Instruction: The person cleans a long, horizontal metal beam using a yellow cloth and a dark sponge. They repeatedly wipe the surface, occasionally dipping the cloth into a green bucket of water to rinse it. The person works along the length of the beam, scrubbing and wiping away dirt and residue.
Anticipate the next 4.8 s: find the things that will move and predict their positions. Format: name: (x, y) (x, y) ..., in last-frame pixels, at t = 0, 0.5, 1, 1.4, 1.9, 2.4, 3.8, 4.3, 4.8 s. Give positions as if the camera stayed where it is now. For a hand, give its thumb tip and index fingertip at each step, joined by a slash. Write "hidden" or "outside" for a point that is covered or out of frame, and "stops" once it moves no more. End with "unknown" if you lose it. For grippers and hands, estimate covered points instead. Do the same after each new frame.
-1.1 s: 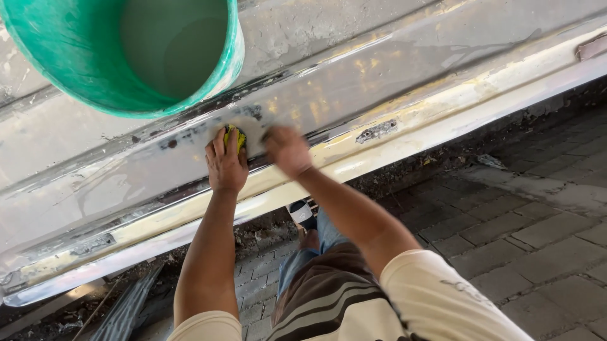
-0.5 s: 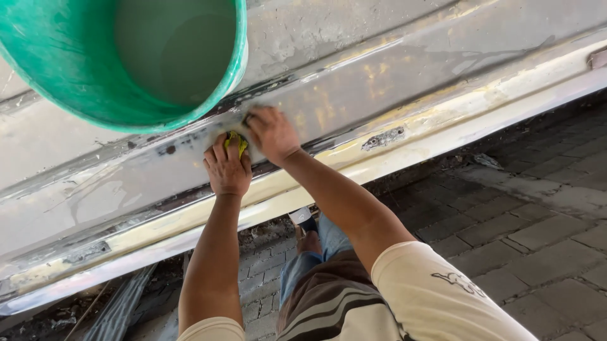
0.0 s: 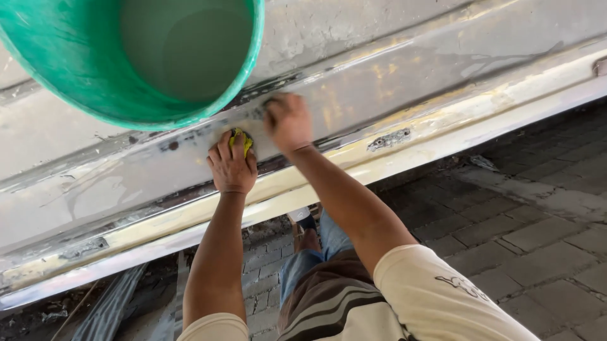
yellow cloth: (240, 142) (240, 141) (235, 143) (235, 142) (233, 142) (288, 135) (294, 131) stops
dark sponge: (271, 108) (299, 91) (355, 98) (385, 99) (379, 111) (399, 112) (353, 126) (344, 131) (351, 117)
left hand: (251, 154)/(240, 136) (249, 155)/(240, 137) (246, 153)/(236, 135) (245, 152)/(235, 134) (244, 150)/(234, 133) (297, 144)/(289, 127) (300, 141)/(298, 124) stops
right hand: (278, 111)/(279, 105) (298, 100)/(302, 94) (347, 108)/(354, 102) (370, 104)/(374, 99) (369, 118)/(369, 113) (390, 114)/(379, 117) (353, 132)/(352, 132) (350, 136)/(345, 130) (354, 126)/(350, 120)

